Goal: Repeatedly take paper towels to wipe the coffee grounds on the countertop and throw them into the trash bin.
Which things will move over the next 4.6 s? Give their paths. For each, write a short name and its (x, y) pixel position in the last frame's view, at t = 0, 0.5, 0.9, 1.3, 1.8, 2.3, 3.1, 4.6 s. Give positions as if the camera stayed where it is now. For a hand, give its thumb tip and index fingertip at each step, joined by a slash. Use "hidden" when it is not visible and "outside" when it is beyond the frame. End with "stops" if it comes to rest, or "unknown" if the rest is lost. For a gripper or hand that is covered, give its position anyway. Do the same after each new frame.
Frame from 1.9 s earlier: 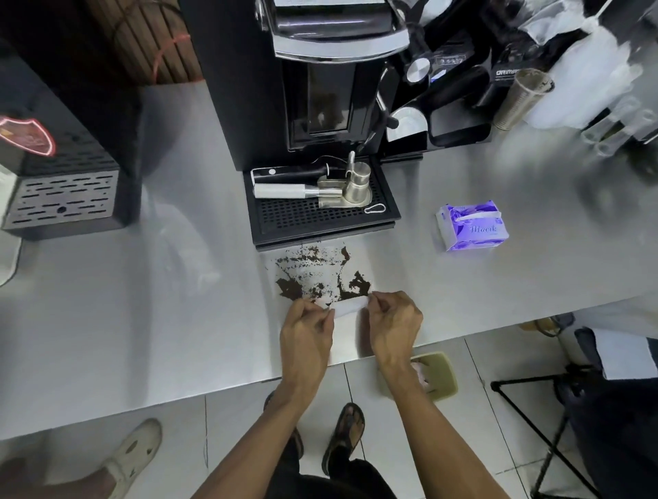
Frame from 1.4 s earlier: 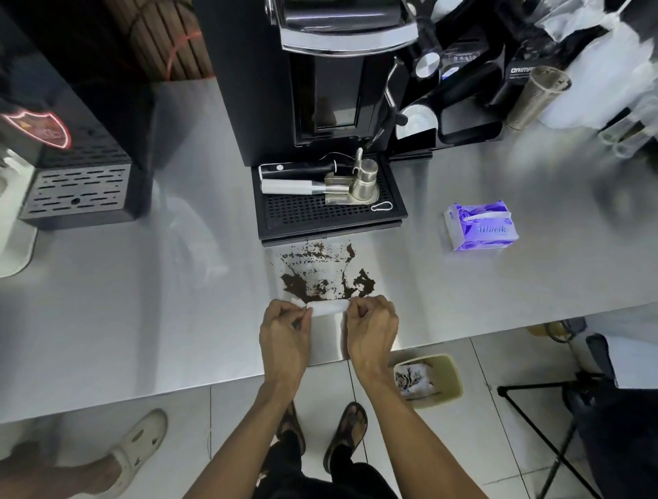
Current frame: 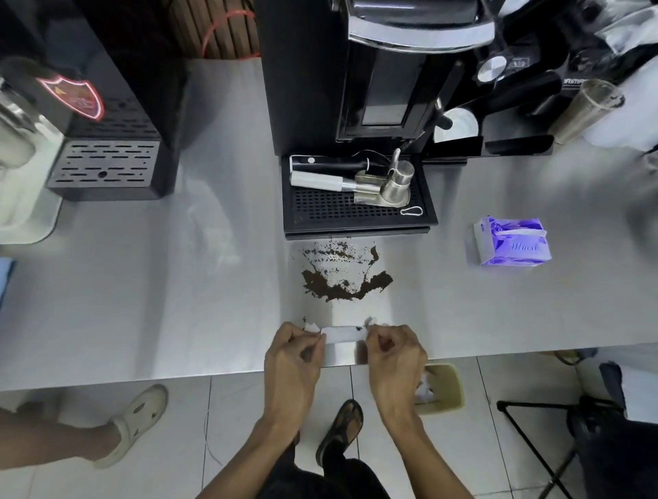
white paper towel: (342, 333) (326, 297) (290, 299) (308, 278) (339, 283) (349, 277) (351, 263) (352, 263)
left hand: (323, 340)/(325, 338) (308, 294)/(309, 294) (271, 295)/(271, 293) (298, 261)/(300, 261) (328, 272)/(329, 273) (336, 269)/(346, 265) (338, 271)/(354, 257) (345, 275)/(366, 246)
right hand: (372, 329)/(370, 341) (354, 308)/(350, 317) (317, 312)/(315, 322) (322, 300)/(316, 307) (360, 303)/(355, 309) (373, 288)/(368, 282) (339, 284)/(359, 267) (344, 283)/(355, 270)

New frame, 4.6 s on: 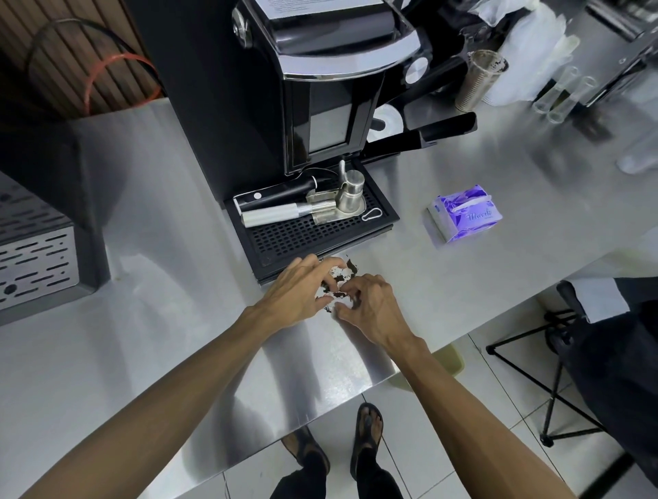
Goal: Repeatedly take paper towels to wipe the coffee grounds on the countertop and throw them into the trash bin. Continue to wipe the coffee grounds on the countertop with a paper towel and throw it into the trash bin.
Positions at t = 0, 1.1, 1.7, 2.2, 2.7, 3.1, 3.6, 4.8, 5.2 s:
white paper towel: (338, 288) (460, 300) (578, 362) (453, 367) (445, 367) (473, 373) (546, 388) hidden hidden
white paper towel: hidden hidden hidden hidden hidden hidden hidden (501, 175) (491, 167)
left hand: (333, 299)/(344, 264) (442, 298)/(451, 276) (547, 360)/(561, 347) (442, 363)/(445, 359) (438, 369)/(438, 359) (484, 366)/(482, 359) (545, 303)/(546, 290) (471, 231)/(447, 206) (488, 197)/(473, 190)
right hand: (335, 308)/(340, 291) (442, 302)/(444, 291) (555, 362)/(552, 354) (452, 370)/(449, 361) (458, 372)/(455, 363) (496, 373)/(492, 364) (558, 305)/(562, 299) (522, 157)/(540, 137) (546, 149)/(566, 118)

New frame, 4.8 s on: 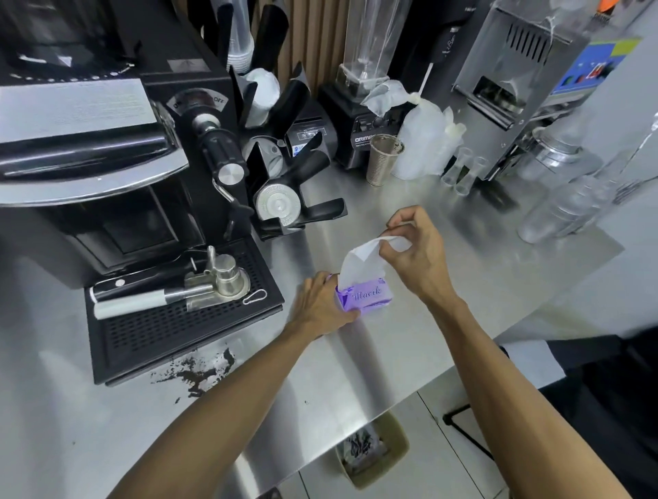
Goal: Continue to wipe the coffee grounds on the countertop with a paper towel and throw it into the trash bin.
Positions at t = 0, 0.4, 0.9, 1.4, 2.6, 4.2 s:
white paper towel: (364, 261) (345, 256) (250, 380) (140, 450) (88, 457) (111, 421)
left hand: (361, 311)/(342, 283) (349, 286)/(340, 276) (211, 403)/(219, 389) (68, 493)/(110, 468) outside (103, 475)/(103, 456)
right hand: (382, 244)/(393, 226) (390, 241)/(402, 212) (287, 359)/(287, 350) (195, 384)/(187, 396) (113, 423)/(112, 420) (129, 398)/(118, 392)

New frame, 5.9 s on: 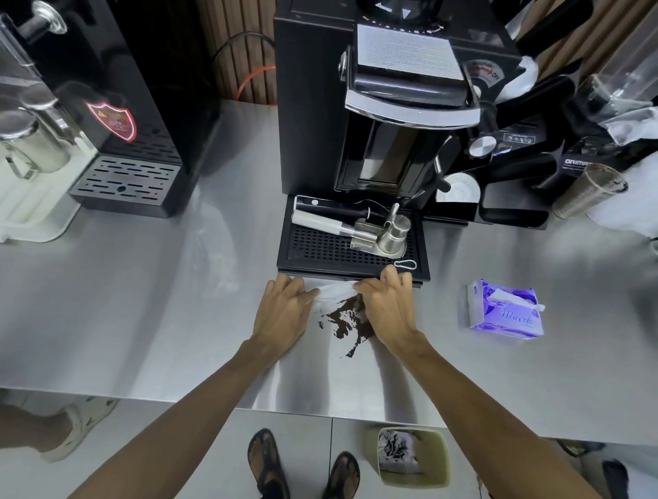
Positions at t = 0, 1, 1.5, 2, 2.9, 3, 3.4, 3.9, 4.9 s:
white paper towel: (332, 291) (350, 294) (331, 291) (316, 305) (264, 296) (268, 296) (334, 311) (346, 301) (354, 329)
left hand: (308, 301)/(315, 292) (318, 303)/(328, 300) (297, 296)/(308, 295) (286, 316)/(292, 318) (230, 317)/(236, 312) (238, 314)/(234, 317) (317, 327)/(315, 330) (318, 304)/(324, 302) (328, 325)/(335, 326)
right hand: (369, 298)/(364, 294) (382, 301)/(376, 295) (367, 299)/(360, 300) (344, 298)/(337, 296) (296, 298)/(293, 299) (300, 300)/(297, 299) (357, 299)/(350, 301) (383, 301)/(370, 304) (383, 334)/(367, 325)

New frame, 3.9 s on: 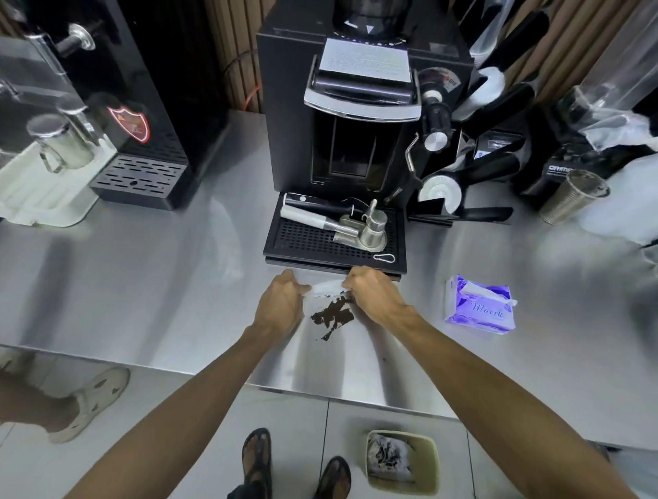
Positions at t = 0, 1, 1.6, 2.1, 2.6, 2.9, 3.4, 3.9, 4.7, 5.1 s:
white paper towel: (326, 289) (331, 314) (326, 323) (326, 322) (327, 322) (327, 323) (326, 320) (326, 314) (338, 316) (405, 361)
left hand: (299, 290)/(305, 289) (306, 309)/(314, 311) (311, 327)/(302, 332) (321, 323)/(325, 322) (317, 321)/(326, 320) (320, 322)/(319, 322) (321, 329)/(323, 319) (322, 321)/(324, 303) (335, 319)/(335, 308) (400, 367)/(408, 352)
right hand: (361, 291)/(349, 294) (357, 320)/(343, 312) (345, 336)/(336, 336) (318, 334)/(325, 327) (322, 331)/(326, 321) (335, 331)/(325, 329) (326, 326)/(324, 316) (326, 325)/(328, 323) (342, 323)/(346, 318) (405, 370)/(411, 361)

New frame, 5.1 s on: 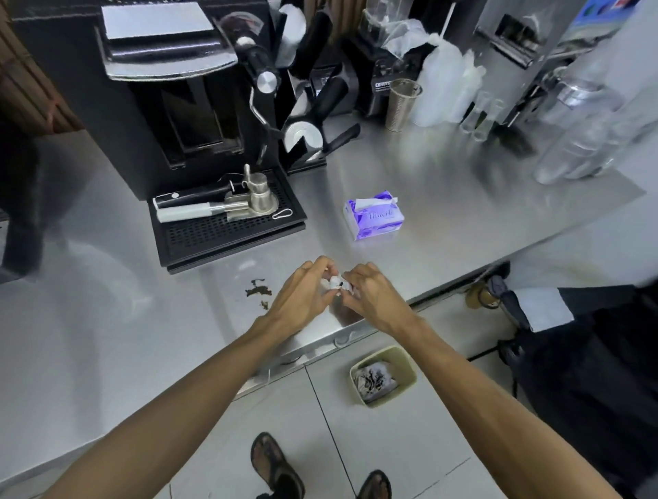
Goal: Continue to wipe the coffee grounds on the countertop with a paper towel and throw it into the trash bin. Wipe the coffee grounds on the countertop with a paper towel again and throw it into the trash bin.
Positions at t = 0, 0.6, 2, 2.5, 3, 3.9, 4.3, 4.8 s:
white paper towel: (338, 284) (434, 345) (384, 380) (384, 380) hidden hidden hidden hidden
white paper towel: hidden hidden hidden (376, 201) (368, 190) (378, 232) (336, 246) (325, 247)
left hand: (336, 291)/(335, 275) (431, 351)/(435, 337) (464, 317)/(462, 316) (388, 237)/(357, 201) (370, 232)/(358, 205) (363, 243)/(364, 231) (304, 245)/(314, 238) (302, 246)/(309, 236)
right hand: (342, 291)/(343, 282) (434, 352)/(437, 350) (468, 312)/(465, 311) (393, 226)/(393, 206) (370, 184)/(372, 186) (407, 204)/(393, 206) (357, 239)/(357, 235) (348, 237)/(342, 233)

